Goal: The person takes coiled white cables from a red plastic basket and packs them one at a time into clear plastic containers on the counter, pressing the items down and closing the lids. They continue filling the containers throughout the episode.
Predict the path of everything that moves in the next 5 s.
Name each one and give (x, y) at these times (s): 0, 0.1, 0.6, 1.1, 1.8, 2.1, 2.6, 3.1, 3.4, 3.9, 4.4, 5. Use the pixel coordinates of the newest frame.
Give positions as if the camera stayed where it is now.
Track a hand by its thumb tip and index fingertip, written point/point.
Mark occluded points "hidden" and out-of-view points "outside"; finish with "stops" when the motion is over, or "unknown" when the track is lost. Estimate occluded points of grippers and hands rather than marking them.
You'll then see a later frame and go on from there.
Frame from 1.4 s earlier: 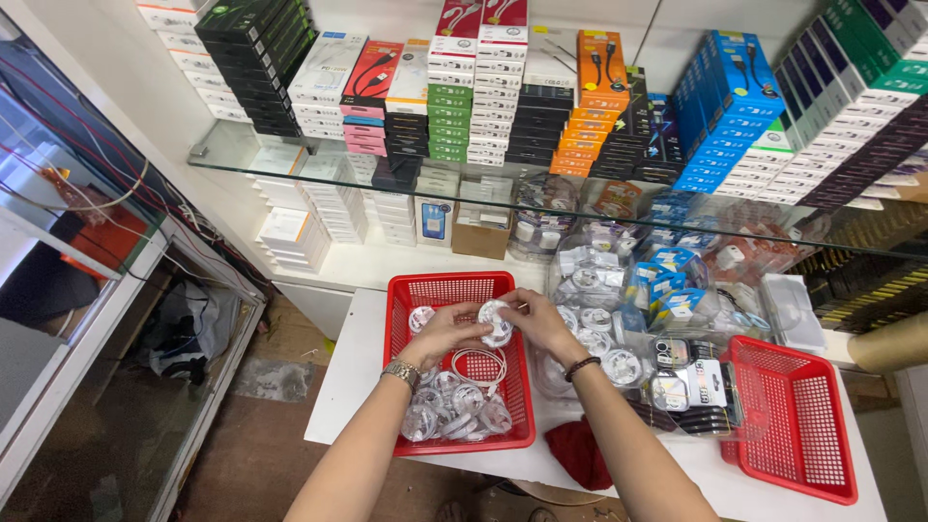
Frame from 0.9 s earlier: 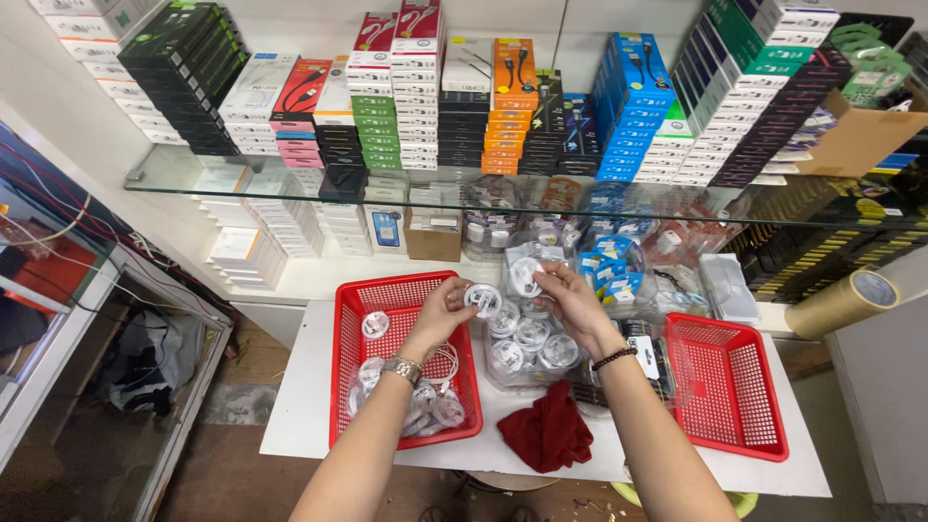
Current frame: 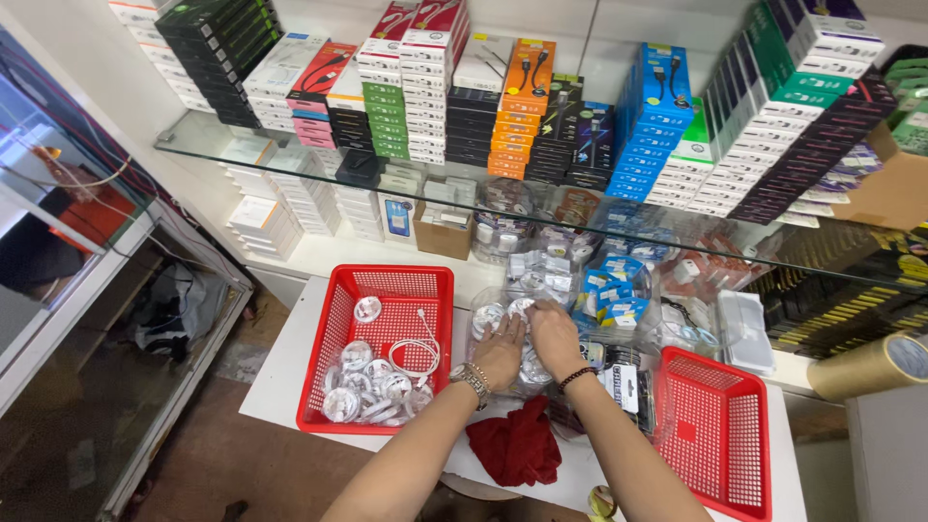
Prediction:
bunch of coiled white cables: hidden hidden hidden (419, 375) (509, 313) (535, 326) (541, 336) (492, 329) (522, 326) (556, 337) (556, 337) hidden
coiled white cable in clear wrap: hidden hidden hidden hidden hidden hidden hidden hidden hidden (429, 379) (436, 335) (487, 309)
left hand: (513, 357)/(521, 319) (517, 359)/(522, 320) (389, 351)/(392, 339) (406, 358)/(409, 338) (500, 316)/(504, 298) (515, 316)/(512, 297) (515, 353)/(525, 338) (475, 306)/(483, 298) (450, 308)/(451, 300) (427, 371)/(430, 363) (431, 331)/(434, 328) (476, 305)/(482, 289)
right hand: (532, 322)/(528, 314) (531, 324)/(528, 318) (426, 353)/(423, 344) (431, 377)/(432, 364) (517, 312)/(519, 293) (534, 332)/(538, 315) (548, 331)/(555, 317) (489, 341)/(491, 320) (488, 347)/(486, 334) (448, 407)/(450, 394) (451, 407)/(457, 396) (498, 325)/(498, 318)

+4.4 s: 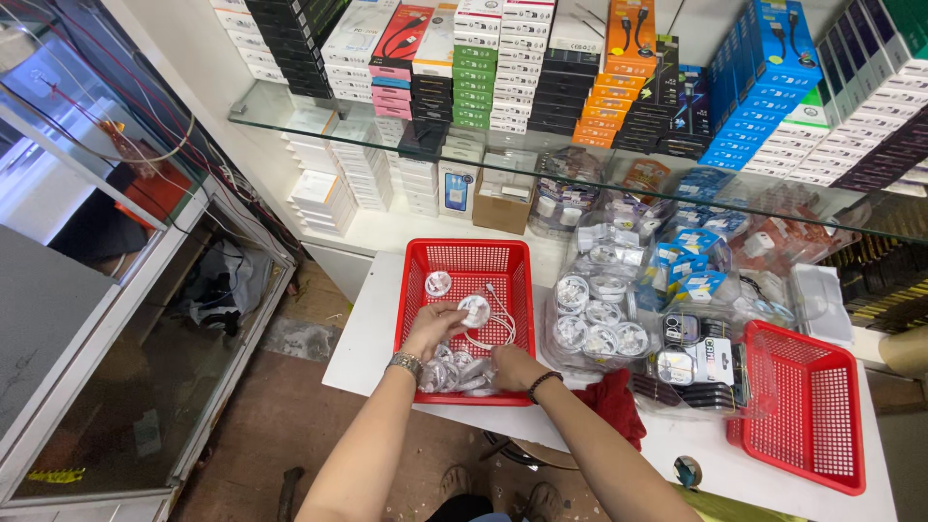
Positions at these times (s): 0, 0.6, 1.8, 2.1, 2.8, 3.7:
coiled white cable in clear wrap: (473, 310) (529, 283) (550, 297) (553, 302) hidden hidden
loosely looped white cable: (490, 331) (490, 331) (490, 331) (490, 331) (501, 348) (602, 274)
left hand: (470, 306)/(471, 303) (518, 279)/(522, 264) (570, 325)/(558, 326) (513, 281)/(517, 273) (485, 330)/(493, 320) (546, 301)/(553, 270)
right hand: (489, 381)/(494, 370) (543, 299)/(542, 293) (568, 305)/(563, 291) (569, 303)/(570, 290) (566, 326)/(567, 321) (597, 270)/(599, 259)

